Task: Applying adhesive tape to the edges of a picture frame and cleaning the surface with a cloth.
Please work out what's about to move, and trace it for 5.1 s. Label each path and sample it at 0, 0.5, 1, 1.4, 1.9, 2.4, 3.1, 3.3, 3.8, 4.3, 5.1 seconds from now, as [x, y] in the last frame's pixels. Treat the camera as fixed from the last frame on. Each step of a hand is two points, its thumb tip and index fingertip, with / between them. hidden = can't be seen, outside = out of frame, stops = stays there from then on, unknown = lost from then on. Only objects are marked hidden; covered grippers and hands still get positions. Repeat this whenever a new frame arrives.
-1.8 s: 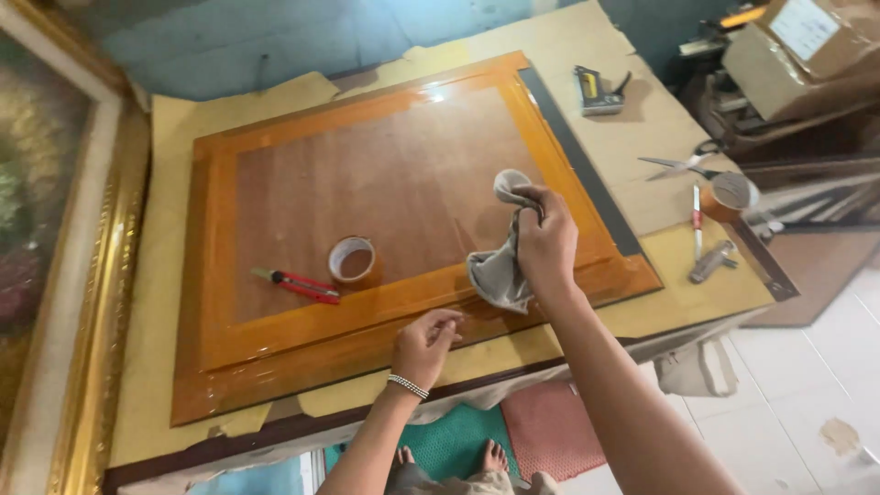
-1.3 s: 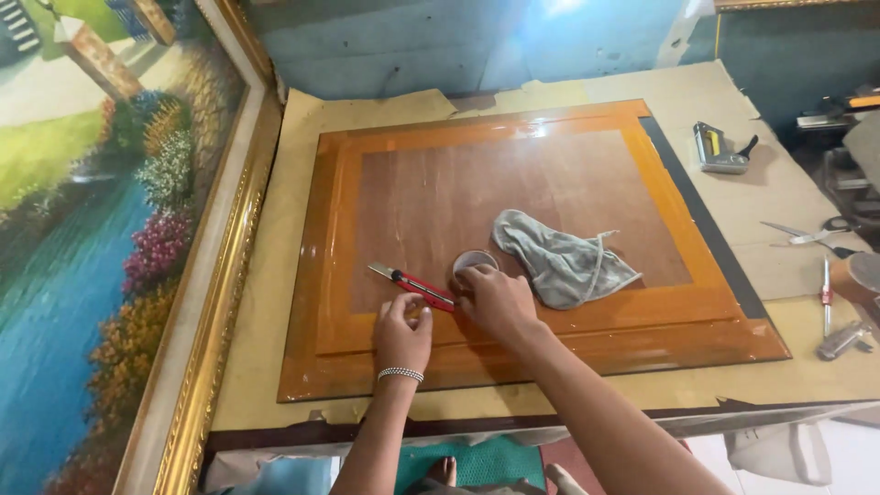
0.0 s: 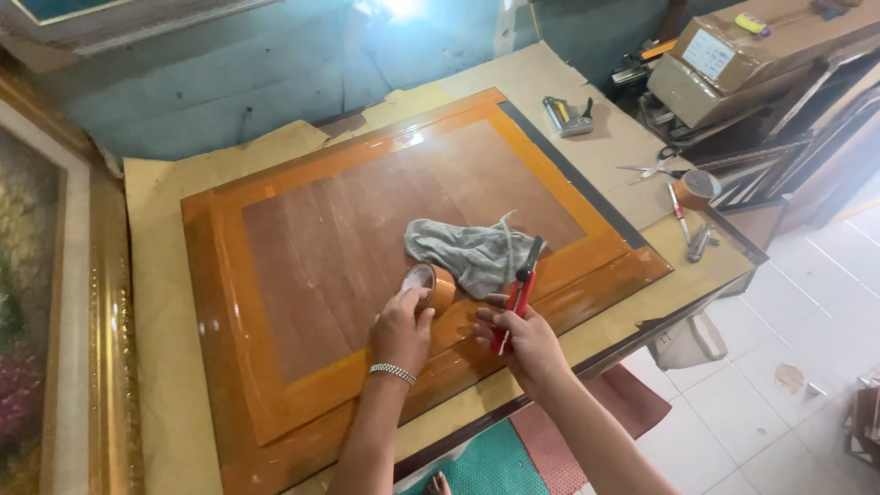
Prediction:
red utility knife: [518, 294] [733, 284] [838, 205] [830, 107] [710, 110] [704, 114] [661, 148] [646, 161] [584, 142] [480, 67] [476, 71]
roll of brown tape: [429, 287] [718, 305] [847, 240] [855, 136] [779, 118] [799, 117] [748, 150] [735, 158] [663, 135] [613, 145] [596, 143]
left hand: [431, 314]/[430, 297] [727, 320]/[721, 297] outside/[862, 221] outside/[864, 115] [829, 109]/[789, 91] [815, 108]/[778, 113] [753, 149]/[740, 152] [746, 156]/[733, 159] [676, 138]/[664, 138] [623, 154]/[609, 151] [598, 144]/[612, 151]
right hand: [491, 319]/[488, 299] [734, 307]/[736, 289] [859, 218]/[862, 220] [871, 111]/[872, 112] [775, 102]/[770, 94] [806, 93]/[787, 101] [745, 128]/[739, 135] [725, 142]/[722, 150] [647, 123]/[647, 122] [516, 59]/[523, 55] [511, 56]/[509, 63]

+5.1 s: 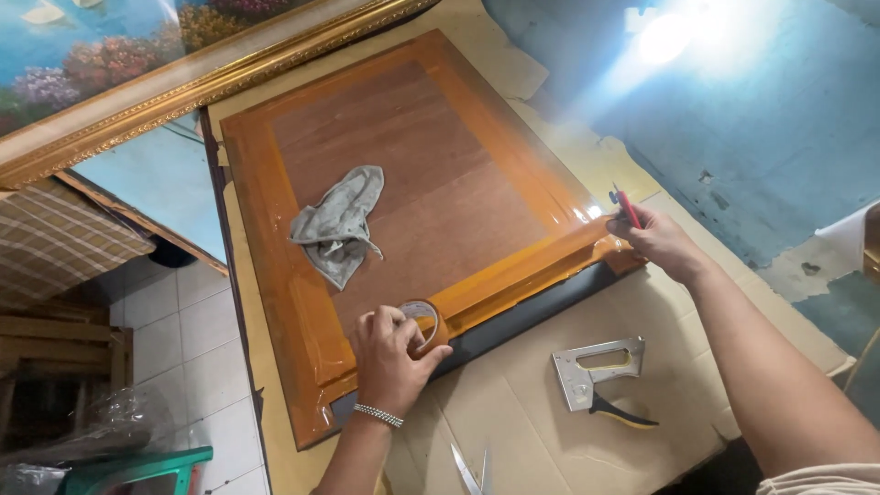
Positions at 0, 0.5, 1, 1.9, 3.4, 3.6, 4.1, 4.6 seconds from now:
red utility knife: [627, 208] [615, 222] [614, 229] [614, 232] [412, 344] [379, 340] [300, 382] [321, 352]
roll of brown tape: [421, 327] [431, 347] [434, 352] [430, 353] [273, 415] stops
left hand: [450, 351]/[414, 354] [463, 365]/[439, 330] [469, 369]/[437, 332] [455, 381]/[432, 379] [297, 438]/[283, 439] stops
right hand: [609, 222]/[609, 229] [609, 243]/[607, 220] [603, 245]/[608, 236] [602, 259]/[590, 230] [405, 374]/[387, 359] [388, 373]/[371, 355] [322, 404]/[322, 370] [321, 384]/[341, 370]

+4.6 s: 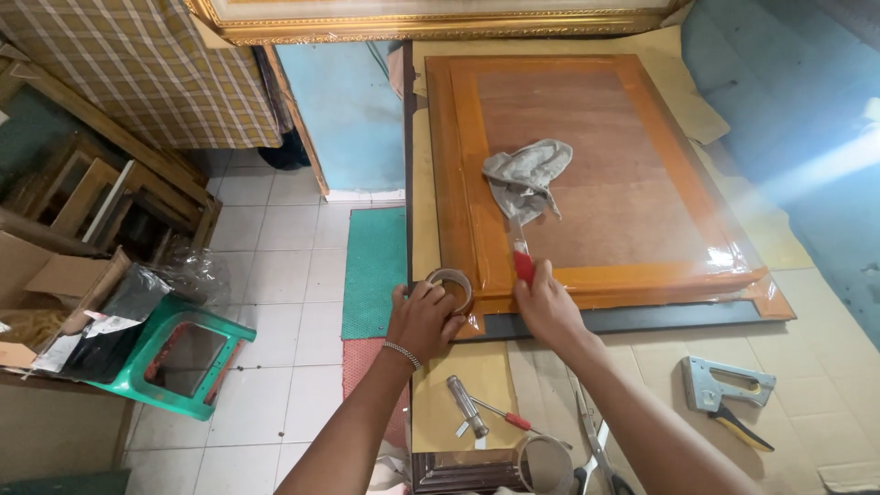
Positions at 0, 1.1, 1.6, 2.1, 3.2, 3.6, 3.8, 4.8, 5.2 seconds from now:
red utility knife: [523, 258] [498, 293] [558, 306] [562, 305] [493, 261] [491, 260] [490, 258] [507, 269] [564, 272]
roll of brown tape: [448, 292] [435, 286] [479, 245] [514, 233] stops
left hand: [462, 317]/[447, 315] [455, 314]/[444, 308] [492, 268]/[487, 258] [472, 266]/[459, 273] [474, 292]/[467, 275] [472, 298]/[470, 294] [474, 291]/[471, 289] [480, 288]/[470, 283] [492, 294]/[470, 281]
right hand: [515, 283]/[529, 281] [496, 315]/[506, 307] [549, 334]/[557, 321] [553, 332]/[553, 324] [488, 293]/[498, 283] [491, 290]/[501, 280] [489, 288]/[498, 278] [497, 289]/[503, 284] [535, 292]/[546, 291]

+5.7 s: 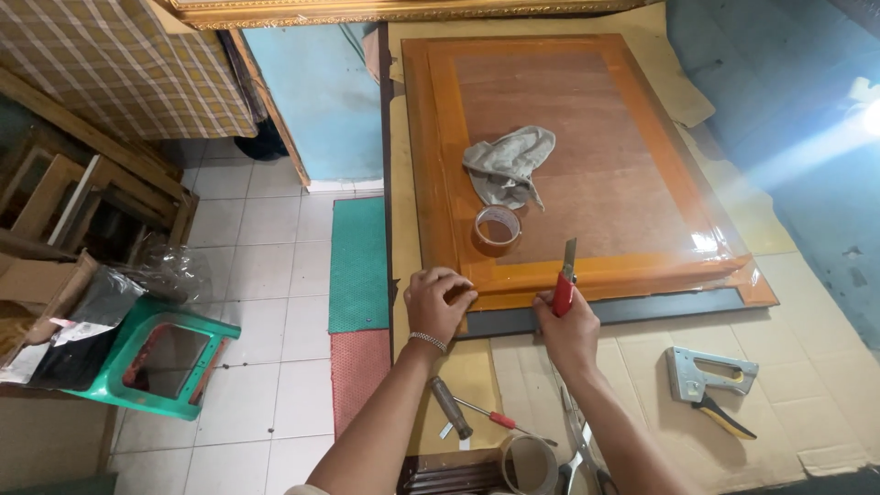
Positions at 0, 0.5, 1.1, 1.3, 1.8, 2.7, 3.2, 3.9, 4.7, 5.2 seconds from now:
grey cloth: [506, 165] [506, 165] [506, 165] [506, 165] [506, 165] [506, 165] [501, 158] [688, 244] [681, 276] [508, 271]
red utility knife: [565, 283] [571, 278] [787, 270] [800, 264] [785, 250] [686, 209] [594, 220] stops
left hand: [473, 296]/[467, 290] [471, 287]/[466, 283] [489, 267]/[489, 267] [547, 270]/[547, 268] [573, 286]/[577, 278] [484, 282]/[469, 267] [461, 274]/[444, 256] [478, 282]/[421, 258] [461, 278]/[424, 262] [444, 272]/[421, 261]
right hand: [534, 303]/[543, 303] [538, 300]/[544, 302] [752, 270]/[759, 272] [766, 269]/[772, 261] [754, 251]/[761, 243] [689, 224]/[684, 213] [488, 174]/[500, 145] [691, 257]/[727, 232] [640, 317]/[659, 264] [467, 301]/[462, 281]

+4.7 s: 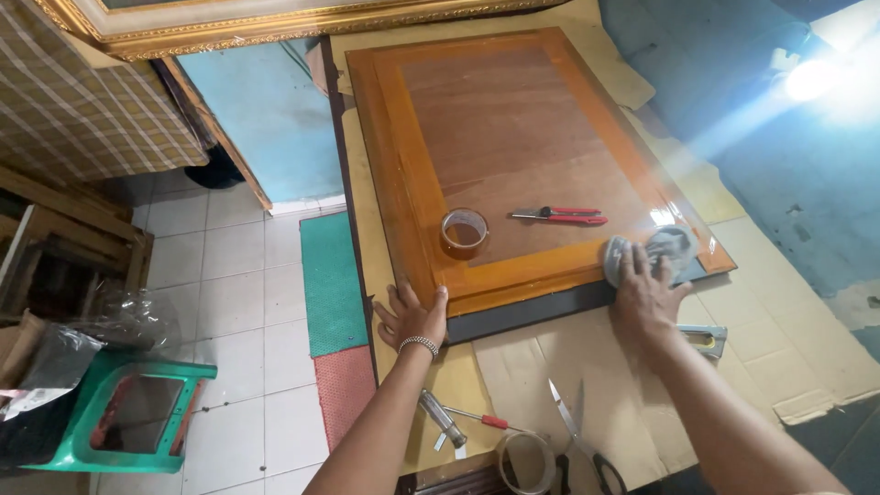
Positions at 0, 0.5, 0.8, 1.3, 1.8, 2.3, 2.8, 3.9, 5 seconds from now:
grey cloth: [652, 257] [487, 277] [619, 249] [568, 256] [707, 255] [515, 296] [622, 283] [575, 358] [582, 378]
roll of brown tape: [463, 234] [463, 234] [463, 234] [463, 234] [463, 234] [463, 234] [463, 234] [465, 232] [460, 269]
left hand: [442, 291]/[402, 279] [423, 287]/[399, 279] [446, 294]/[404, 280] [447, 289]/[407, 277] [444, 289]/[404, 277] [428, 295]/[403, 280] [440, 313]/[406, 281] [459, 299]/[480, 233] [480, 315]/[470, 314]
right hand: [620, 303]/[630, 250] [451, 314]/[443, 294] [592, 277]/[591, 265] [538, 292]/[524, 272] [715, 222]/[709, 219] [469, 312]/[460, 290] [582, 291]/[582, 254] [539, 348]/[545, 335] [497, 297]/[489, 236]

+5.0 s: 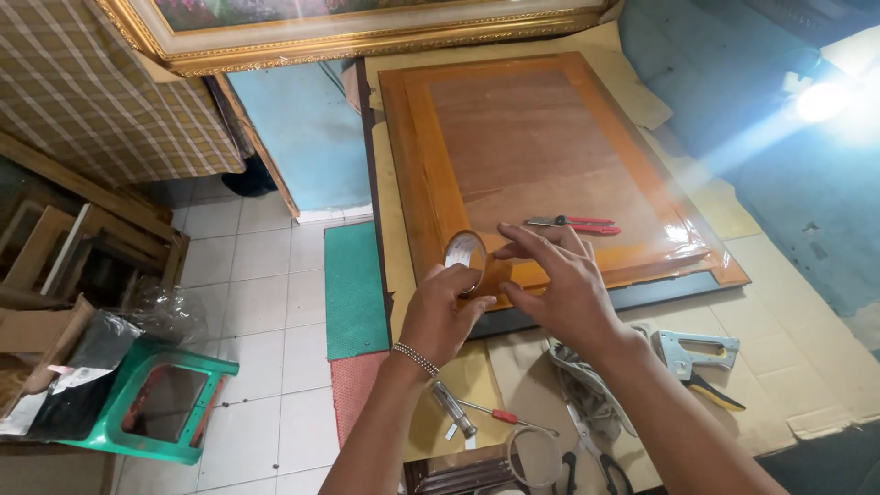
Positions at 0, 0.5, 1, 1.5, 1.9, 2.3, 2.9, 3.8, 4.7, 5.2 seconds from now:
roll of brown tape: [473, 264] [479, 259] [483, 258] [482, 252] [492, 241] [498, 243] [502, 251] [536, 267] [566, 259] [566, 255]
left hand: [489, 302]/[480, 300] [505, 289]/[499, 297] [511, 286]/[502, 296] [507, 282]/[507, 291] [515, 275]/[519, 272] [522, 278]/[528, 273] [523, 288]/[524, 284] [529, 277]/[536, 261] [596, 263]/[584, 240] [596, 261]/[583, 239]
right hand: [505, 284]/[499, 226] [517, 283]/[520, 219] [519, 284]/[538, 212] [516, 280]/[528, 210] [527, 272]/[555, 201] [531, 268]/[557, 203] [552, 258]/[557, 235] [753, 204]/[746, 207] [710, 228]/[715, 232] [715, 239]/[739, 227]

